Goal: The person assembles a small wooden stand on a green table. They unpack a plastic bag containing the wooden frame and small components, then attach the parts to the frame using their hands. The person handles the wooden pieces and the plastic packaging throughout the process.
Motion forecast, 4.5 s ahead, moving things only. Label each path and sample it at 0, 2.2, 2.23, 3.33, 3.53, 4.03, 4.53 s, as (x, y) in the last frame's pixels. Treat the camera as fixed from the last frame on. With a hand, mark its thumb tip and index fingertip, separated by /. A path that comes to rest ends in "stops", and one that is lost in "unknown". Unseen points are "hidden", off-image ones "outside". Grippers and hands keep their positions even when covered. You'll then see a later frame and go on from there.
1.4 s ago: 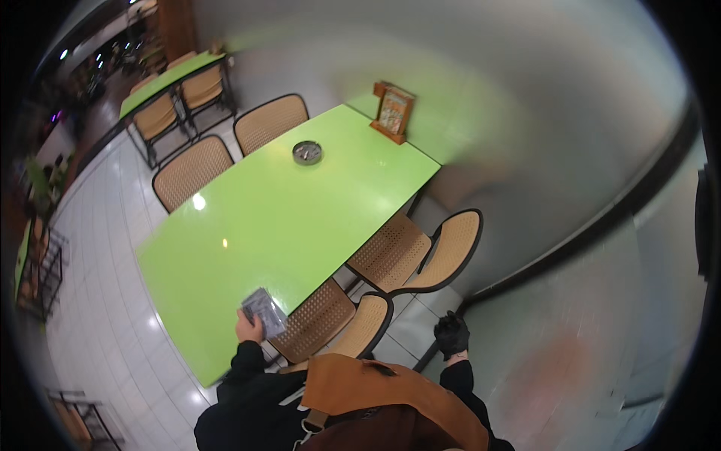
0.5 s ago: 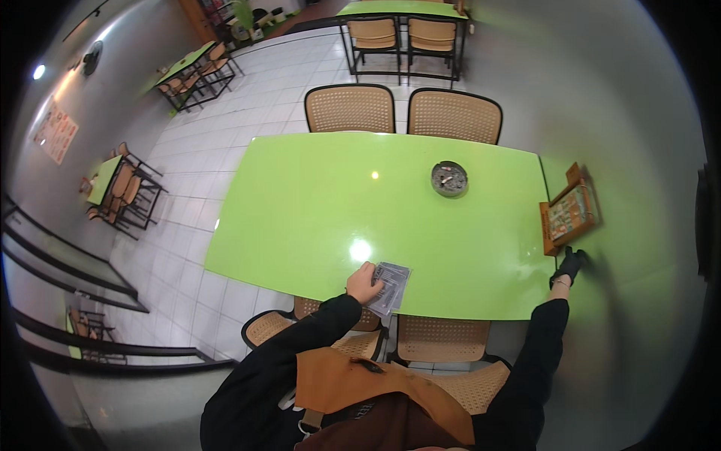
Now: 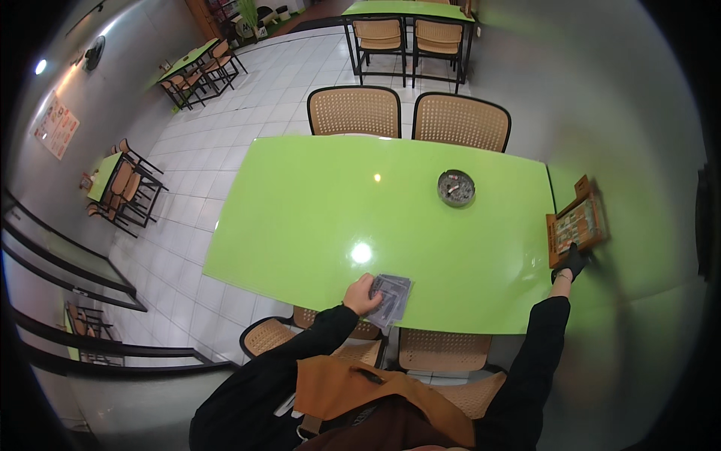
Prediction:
wooden menu stand: (576, 223) (220, 288) stops
stack of grey laminated menu cards: (389, 300) (382, 283) (382, 283) (367, 287) stops
colourful menu cards with binder rings: (577, 224) (259, 270) (259, 270) (271, 299) (270, 299) (271, 297) (268, 278)
left hand: (381, 293)/(372, 284) (312, 303)/(317, 285) (295, 295)/(298, 279) (266, 278)/(266, 268) (268, 274)/(269, 269) (271, 273)/(272, 270) (269, 266)/(268, 267)
right hand: (573, 243)/(580, 250) (388, 281)/(402, 266) (389, 279)/(405, 264) (286, 281)/(286, 277) (286, 275)/(287, 272) stops

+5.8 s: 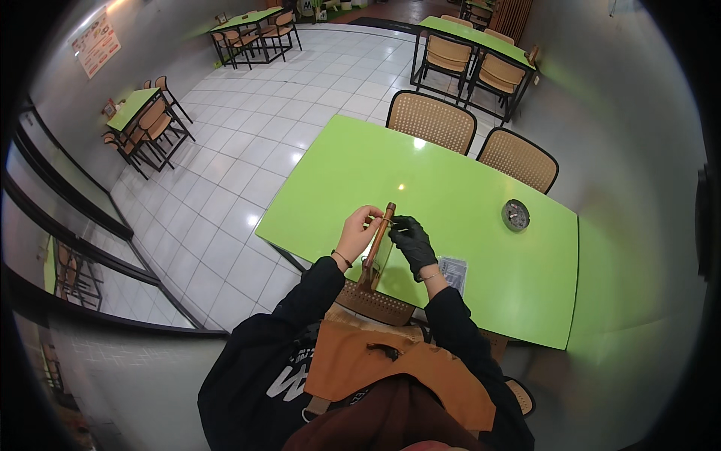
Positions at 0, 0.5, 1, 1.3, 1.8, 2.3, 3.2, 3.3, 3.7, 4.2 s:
wooden menu stand: (376, 248) (376, 248) (376, 248) (376, 248) (376, 248) (376, 248) (376, 248) (376, 248) (394, 220) (394, 201)
stack of grey laminated menu cards: (453, 275) (453, 275) (453, 275) (453, 275) (453, 275) (453, 275) (451, 276) (449, 275) (457, 282) (401, 276)
colourful menu cards with binder rings: (380, 257) (381, 254) (384, 252) (386, 254) (380, 255) (358, 251) (342, 242) stops
left hand: (378, 220)/(379, 213) (385, 222)/(384, 219) (381, 220)/(382, 219) (382, 220)/(383, 220) (374, 220)/(376, 219) (323, 221)/(324, 220) (305, 246)/(297, 236) (335, 270)/(328, 255) (400, 252)/(399, 240) (317, 246)/(310, 238)
right hand: (392, 233)/(393, 223) (389, 227)/(392, 225) (388, 226)/(388, 229) (389, 226)/(389, 229) (397, 237)/(395, 230) (409, 264)/(408, 258) (443, 286)/(468, 277) (445, 285)/(468, 279) (458, 287)/(466, 285) (411, 283)/(417, 273)

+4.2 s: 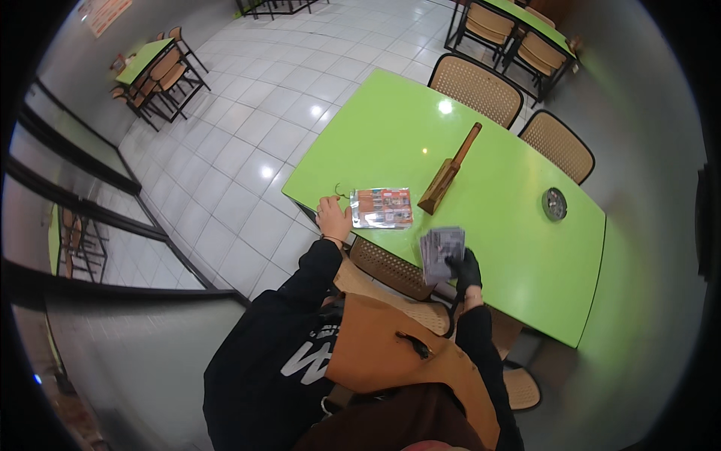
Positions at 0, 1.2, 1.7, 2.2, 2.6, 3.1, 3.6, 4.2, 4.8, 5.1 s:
stack of grey laminated menu cards: (442, 253) (426, 242) (426, 240) (374, 205) (377, 207) (374, 207) (374, 198) (382, 202) stops
colourful menu cards with binder rings: (381, 209) (385, 205) (382, 200) (364, 190) stops
right hand: (447, 259)/(453, 249) (417, 253)/(446, 256) (432, 252)/(443, 244) (393, 220)/(401, 208) (396, 219)/(404, 208) (395, 219)/(402, 208) (403, 209)/(407, 206) (402, 209)/(408, 204) (400, 220)/(412, 214) (404, 212)/(411, 208)

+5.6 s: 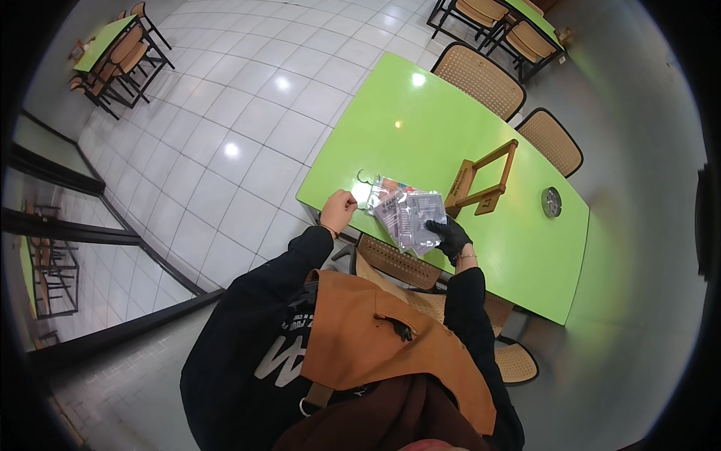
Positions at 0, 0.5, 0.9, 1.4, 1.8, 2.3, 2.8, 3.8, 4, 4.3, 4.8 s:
stack of grey laminated menu cards: (412, 220) (418, 226) (410, 209) (402, 210) (405, 211) (406, 213) (402, 213) stops
right hand: (429, 222)/(428, 215) (441, 231)/(445, 219) (420, 210)/(424, 204) (417, 209)/(419, 204) (419, 210)/(421, 206) (423, 211)/(425, 203) (416, 211)/(420, 205) (413, 213)/(418, 201) (414, 213)/(421, 201) (413, 212)/(420, 201) (420, 205)/(426, 204)

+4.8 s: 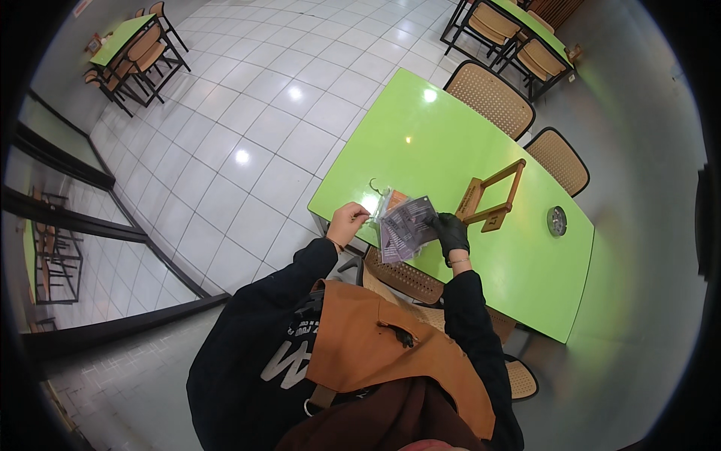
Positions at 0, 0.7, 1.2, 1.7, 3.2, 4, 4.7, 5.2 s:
stack of grey laminated menu cards: (407, 229) (403, 228) (400, 228) (393, 232) (391, 224) stops
colourful menu cards with binder rings: (393, 201) (393, 200) (393, 199) (400, 205) (403, 211) (398, 205) (405, 207) (412, 209)
left hand: (366, 217)/(366, 215) (367, 217)/(368, 214) (365, 216)/(365, 213) (362, 194)/(364, 185) (362, 214)/(366, 202) (374, 195)/(376, 193) (374, 194)/(377, 192) (369, 201)/(374, 200)
right hand: (429, 221)/(434, 220) (415, 217)/(419, 219) (414, 219)/(420, 212) (399, 228)/(416, 210) (396, 226)/(411, 218) (401, 217)/(409, 212) (400, 224)/(403, 217) (402, 223)/(400, 214)

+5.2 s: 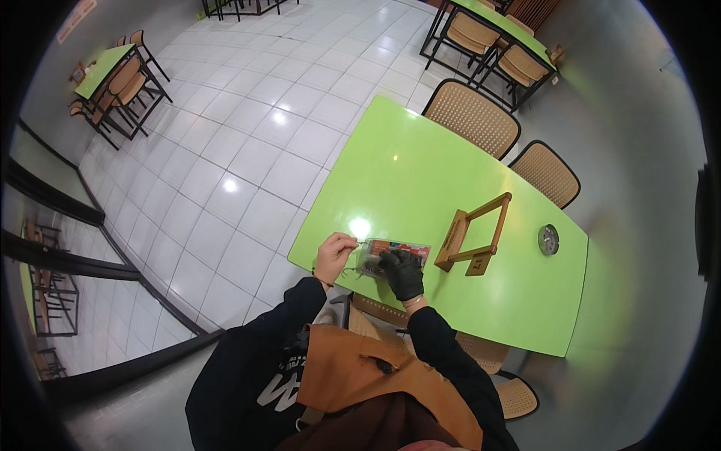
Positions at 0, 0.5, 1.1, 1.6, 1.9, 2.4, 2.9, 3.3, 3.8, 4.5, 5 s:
stack of grey laminated menu cards: (376, 266) (373, 265) (375, 266) (377, 264) (377, 262) (377, 261) (377, 258) (376, 257) (379, 246) (377, 265) (378, 266)
colourful menu cards with binder rings: (395, 250) (396, 249) (395, 250) (399, 251) (400, 250) (402, 249) (403, 248) (403, 247) (403, 221) (385, 257) (383, 260)
left hand: (351, 246)/(355, 245) (353, 250)/(358, 248) (351, 256)/(358, 254) (348, 261)/(358, 260) (348, 264)/(359, 262) (347, 267)/(360, 265) (348, 265)/(359, 262) (349, 265)/(361, 262) (349, 231)/(355, 228) (349, 241)/(351, 239) (349, 240)/(351, 238)
right hand: (386, 264)/(383, 256) (382, 265)/(384, 256) (388, 265)/(384, 259) (390, 266)/(386, 261) (390, 265)/(385, 260) (391, 266)/(386, 262) (392, 263)/(385, 259) (391, 262)/(386, 255) (383, 238)/(379, 229) (384, 261)/(388, 246) (383, 270)/(389, 246)

